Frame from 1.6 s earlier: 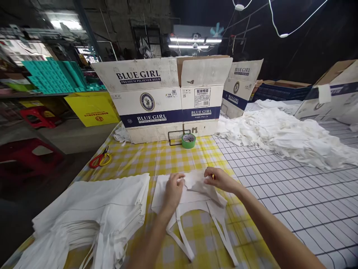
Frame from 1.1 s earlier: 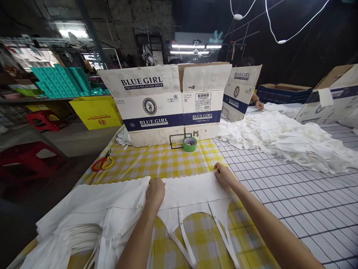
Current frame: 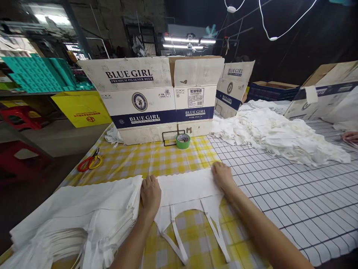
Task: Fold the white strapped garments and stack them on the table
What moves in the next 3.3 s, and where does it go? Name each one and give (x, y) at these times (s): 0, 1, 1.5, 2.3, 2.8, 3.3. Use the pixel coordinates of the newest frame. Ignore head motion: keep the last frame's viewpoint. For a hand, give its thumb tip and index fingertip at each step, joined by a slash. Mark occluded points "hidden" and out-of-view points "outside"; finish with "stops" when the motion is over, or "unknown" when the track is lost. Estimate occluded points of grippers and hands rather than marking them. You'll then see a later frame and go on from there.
white strapped garment: (187, 193) (175, 222) (195, 235) (192, 237) (192, 236) (181, 258)
left hand: (156, 180)/(155, 181) (128, 214)/(123, 203) (192, 231)/(195, 234) (186, 231)/(188, 236) (185, 228)/(186, 229) (185, 228)/(187, 233)
right hand: (210, 170)/(209, 166) (222, 185)/(220, 182) (209, 204)/(209, 199) (204, 205)/(205, 200) (206, 206)/(201, 200) (189, 226)/(187, 226)

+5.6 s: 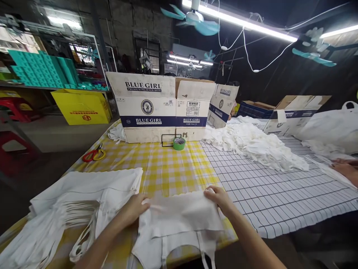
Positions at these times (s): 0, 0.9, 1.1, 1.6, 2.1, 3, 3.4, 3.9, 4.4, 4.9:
white strapped garment: (179, 221) (178, 218) (177, 220) (183, 222) (173, 206) (177, 202) (178, 203) (180, 202) (203, 173) (240, 191)
left hand: (150, 202)/(149, 204) (151, 200)/(150, 200) (151, 200)/(150, 201) (148, 205)/(149, 204) (139, 198)/(137, 194) (135, 191)/(131, 189) (136, 190)/(134, 190) (141, 188)/(138, 188) (168, 156)/(167, 155) (192, 165)/(189, 162)
right hand: (206, 191)/(208, 195) (202, 190)/(207, 191) (198, 192)/(205, 191) (206, 198)/(210, 196) (208, 187)/(204, 186) (217, 178)/(211, 177) (217, 178)/(211, 177) (218, 179)/(213, 179) (237, 161)/(234, 161) (287, 172)/(284, 171)

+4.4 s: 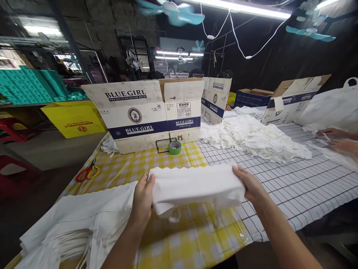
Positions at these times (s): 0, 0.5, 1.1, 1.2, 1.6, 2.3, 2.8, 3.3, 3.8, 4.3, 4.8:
white strapped garment: (197, 188) (236, 211) (211, 198) (213, 196) (211, 202) (201, 206) (203, 213) (204, 213) (205, 220) stops
left hand: (156, 176)/(157, 173) (180, 189)/(179, 180) (194, 191)/(195, 178) (205, 190)/(208, 182) (209, 189)/(210, 192) (207, 192)/(206, 196) (207, 197)/(205, 201) (205, 199)/(205, 186) (205, 200)/(205, 206) (207, 201)/(206, 206) (205, 205)/(203, 204)
right hand: (233, 169)/(230, 167) (287, 181)/(284, 178) (220, 178)/(217, 180) (219, 176)/(216, 179) (220, 178)/(217, 180) (212, 188)/(211, 190) (211, 192)/(210, 195) (213, 207)/(207, 208) (210, 197)/(209, 202) (210, 198)/(210, 203) (211, 198)/(211, 203)

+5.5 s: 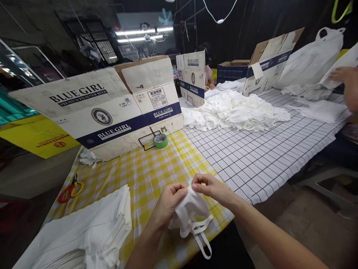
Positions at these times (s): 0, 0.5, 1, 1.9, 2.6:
white strapped garment: (191, 209) (190, 202) (192, 193) (203, 156) (203, 157)
left hand: (188, 188)/(187, 196) (188, 176)/(188, 183) (191, 170)/(189, 167) (203, 134)/(206, 138) (201, 136)/(199, 138)
right hand: (194, 185)/(196, 189) (194, 179)/(191, 178) (198, 174)/(198, 175) (207, 133)/(205, 135) (203, 138)/(205, 139)

